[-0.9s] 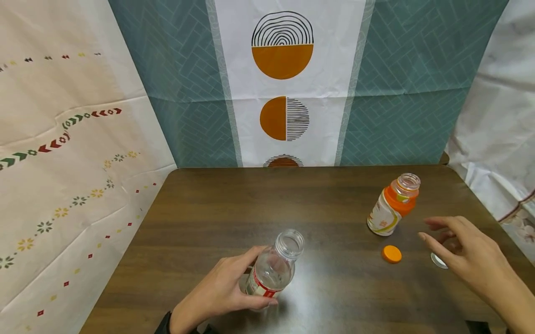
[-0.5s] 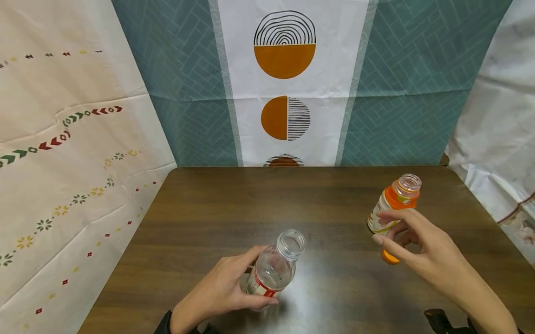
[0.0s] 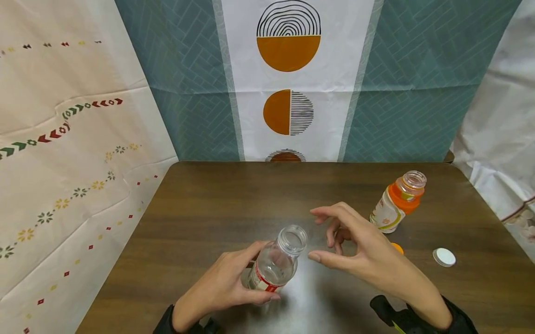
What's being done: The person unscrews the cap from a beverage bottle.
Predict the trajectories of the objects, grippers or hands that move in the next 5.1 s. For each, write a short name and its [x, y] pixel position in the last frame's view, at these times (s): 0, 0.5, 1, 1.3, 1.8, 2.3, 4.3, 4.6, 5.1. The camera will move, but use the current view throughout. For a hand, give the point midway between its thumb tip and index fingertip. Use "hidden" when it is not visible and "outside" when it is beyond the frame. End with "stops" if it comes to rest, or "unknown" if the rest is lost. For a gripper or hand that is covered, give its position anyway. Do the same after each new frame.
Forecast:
clear plastic bottle with red and white label: [276, 263] [278, 262] [281, 263] [284, 263] [287, 265] [309, 264] [475, 210] [458, 206] [452, 206]
left hand: [275, 272] [279, 271] [284, 270] [285, 271] [286, 271] [283, 271] [279, 263] stops
right hand: [310, 237] [282, 245] [281, 246] [283, 247] [285, 248] [312, 244] [499, 188] [479, 187] [472, 187]

